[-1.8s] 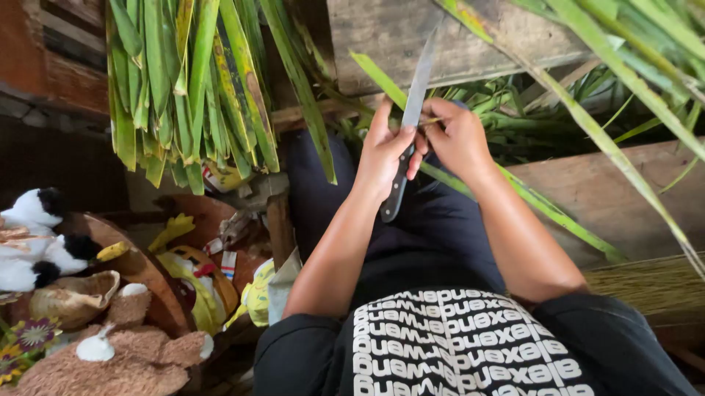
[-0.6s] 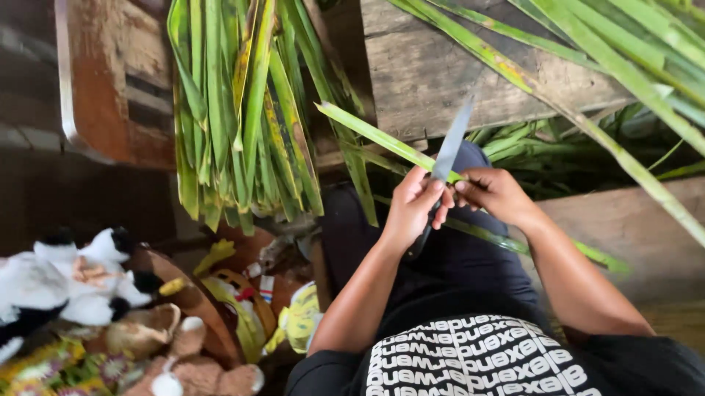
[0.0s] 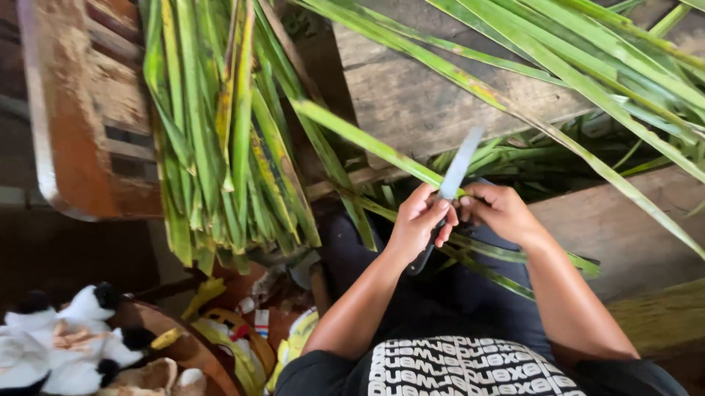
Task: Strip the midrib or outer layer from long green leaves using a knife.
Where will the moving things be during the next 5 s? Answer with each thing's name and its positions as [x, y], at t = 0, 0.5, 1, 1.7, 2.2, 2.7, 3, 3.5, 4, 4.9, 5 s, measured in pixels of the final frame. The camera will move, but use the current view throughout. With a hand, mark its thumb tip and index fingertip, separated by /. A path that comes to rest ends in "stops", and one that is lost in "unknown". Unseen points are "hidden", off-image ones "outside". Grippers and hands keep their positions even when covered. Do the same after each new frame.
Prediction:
black-handled knife: [447, 194] [444, 187] [443, 204] [420, 183] [439, 203] [426, 190] [424, 183] [432, 185] [406, 175] [419, 179] [427, 180]
long green leaf with thin midrib: [458, 194] [466, 194] [422, 189] [379, 164] [404, 160] [415, 159] [411, 163] [425, 162] [433, 174] stops
left hand: [446, 204]/[449, 180] [447, 199]/[450, 189] [442, 214]/[447, 198] [422, 202]/[423, 197] [439, 217]/[434, 178] [427, 197]/[421, 163] [424, 188]/[423, 162] [435, 189]/[426, 164] [408, 177]/[398, 151] [421, 186]/[413, 155] [429, 190]/[420, 159]
right hand: [461, 201]/[456, 204] [476, 206]/[473, 212] [450, 208]/[450, 215] [455, 207]/[456, 218] [455, 194]/[447, 197] [435, 172]/[448, 178] [442, 173]/[448, 182] [445, 179]/[442, 180] [450, 184]/[449, 181] [445, 181]/[440, 170] [448, 175]/[440, 166]

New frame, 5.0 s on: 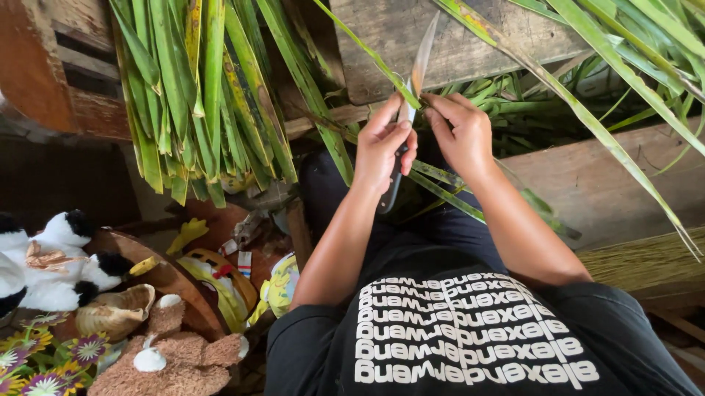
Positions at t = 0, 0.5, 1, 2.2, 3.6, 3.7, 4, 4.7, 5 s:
black-handled knife: [408, 114] [384, 99] [410, 111] [387, 100] [420, 111] [411, 111] [399, 105] [394, 105] [405, 111]
long green leaf with thin midrib: [416, 102] [411, 105] [420, 106] [422, 115] [432, 110] [432, 115] [437, 118] [425, 115] [425, 110]
left hand: [409, 125]/[402, 91] [386, 111]/[375, 77] [410, 127]/[401, 93] [389, 113]/[375, 81] [421, 129]/[411, 99] [412, 123]/[402, 95] [401, 119]/[388, 91] [397, 119]/[384, 90] [408, 122]/[395, 92]
right hand: [429, 108]/[422, 98] [432, 121]/[425, 110] [428, 108]/[421, 102] [438, 127]/[433, 126] [434, 118]/[428, 111] [440, 120]/[433, 115] [447, 127]/[440, 122] [429, 120]/[424, 112] [424, 111]/[414, 103]

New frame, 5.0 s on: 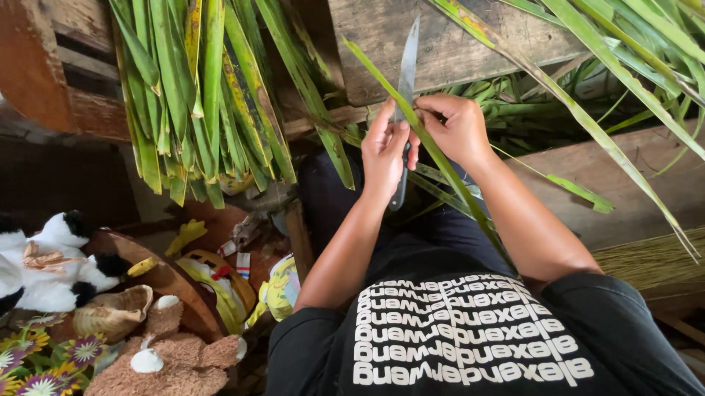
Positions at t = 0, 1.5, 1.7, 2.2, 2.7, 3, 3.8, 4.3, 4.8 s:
black-handled knife: [403, 112] [430, 120] [431, 120] [422, 115] [410, 108] [430, 120] [389, 100] stops
long green leaf with thin midrib: [423, 112] [450, 114] [450, 114] [441, 104] [436, 105] [446, 108] [440, 112] [436, 114] [435, 116]
left hand: [407, 124]/[394, 94] [429, 138]/[419, 90] [428, 137]/[419, 93] [419, 131]/[411, 86] [411, 126]/[400, 82] [428, 137]/[420, 94] [391, 115]/[376, 76] [390, 114]/[374, 75] [395, 122]/[375, 84]
right hand: [422, 113]/[412, 105] [439, 102]/[435, 108] [437, 102]/[434, 109] [436, 105]/[434, 106] [436, 106]/[432, 104] [444, 105]/[438, 102] [441, 114]/[440, 110] [435, 116]/[438, 122] [435, 122]/[436, 124]

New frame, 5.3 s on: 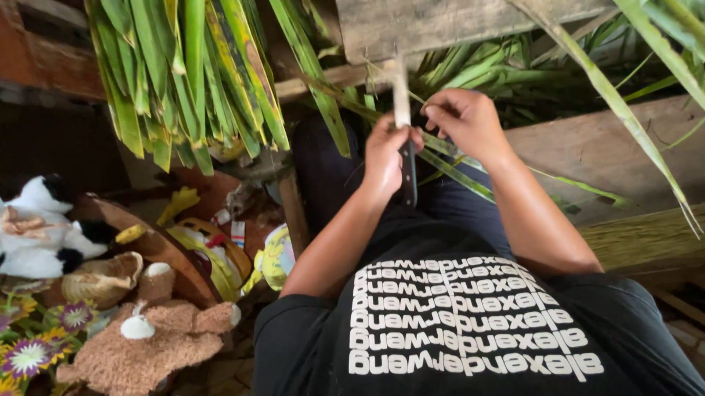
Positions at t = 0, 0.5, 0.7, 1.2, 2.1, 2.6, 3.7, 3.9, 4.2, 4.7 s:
black-handled knife: [403, 123] [397, 131] [394, 128] [390, 123] [359, 87] [421, 103] [406, 76] [418, 84] [397, 71] [420, 95]
long green leaf with thin midrib: [432, 108] [446, 151] [438, 146] [413, 113] [426, 83] [437, 91] [441, 73] [434, 81] [433, 88] [438, 85]
loose green leaf strips: [445, 161] [440, 171] [454, 97] [470, 59] hidden hidden hidden hidden hidden hidden
left hand: [409, 125]/[407, 114] [404, 136]/[402, 134] [401, 133]/[398, 132] [400, 126]/[396, 124] [363, 99]/[360, 87] [420, 110]/[412, 66] [406, 93]/[380, 44] [414, 99]/[407, 53] [398, 86]/[387, 38] [419, 108]/[407, 59]
right hand: [429, 112]/[426, 109] [405, 151]/[406, 160] [425, 141]/[417, 145] [404, 114]/[406, 116] [430, 84]/[428, 85] [424, 86]/[426, 85] [441, 76]/[441, 77] [435, 77]/[431, 80] [436, 87]/[441, 55] [440, 88]/[439, 85]

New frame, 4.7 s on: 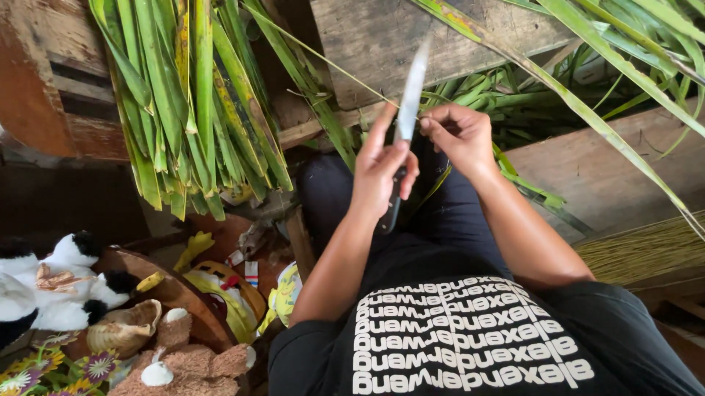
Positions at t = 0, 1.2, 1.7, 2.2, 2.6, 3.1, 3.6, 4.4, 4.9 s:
black-handled knife: [404, 132] [412, 130] [411, 140] [353, 115] [416, 139] [402, 129] [371, 117] [389, 127] [406, 137]
left hand: [404, 143]/[389, 103] [411, 144]/[403, 104] [412, 150]/[402, 108] [358, 122]/[333, 84] [417, 148]/[405, 105] [401, 137]/[392, 103] [373, 128]/[355, 92] [391, 133]/[385, 99] [407, 142]/[395, 103]

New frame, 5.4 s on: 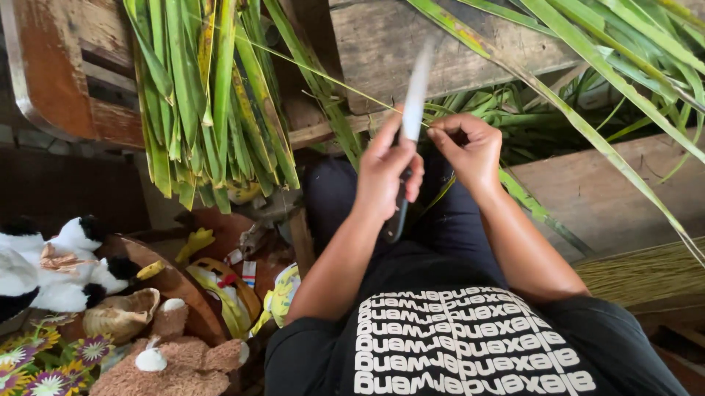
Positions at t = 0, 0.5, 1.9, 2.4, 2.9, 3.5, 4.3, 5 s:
black-handled knife: [409, 139] [400, 135] [377, 128] [389, 124] [406, 133] [396, 134] [383, 132] [405, 143]
long green leaf with thin midrib: [426, 125] [423, 126] [421, 128] [423, 127] [418, 129] [415, 124] [408, 132] [417, 137]
left hand: [411, 143]/[401, 108] [403, 139]/[393, 109] [379, 128]/[364, 99] [391, 131]/[383, 99] [409, 139]/[407, 107] [398, 139]/[392, 108] [385, 138]/[376, 110] [406, 150]/[399, 117]
right hand: [432, 131]/[434, 126] [426, 130]/[429, 126] [425, 131]/[426, 129] [429, 128]/[428, 128] [423, 134]/[417, 134] [416, 129]/[418, 129] [411, 137]/[411, 135] [415, 140]/[414, 139]

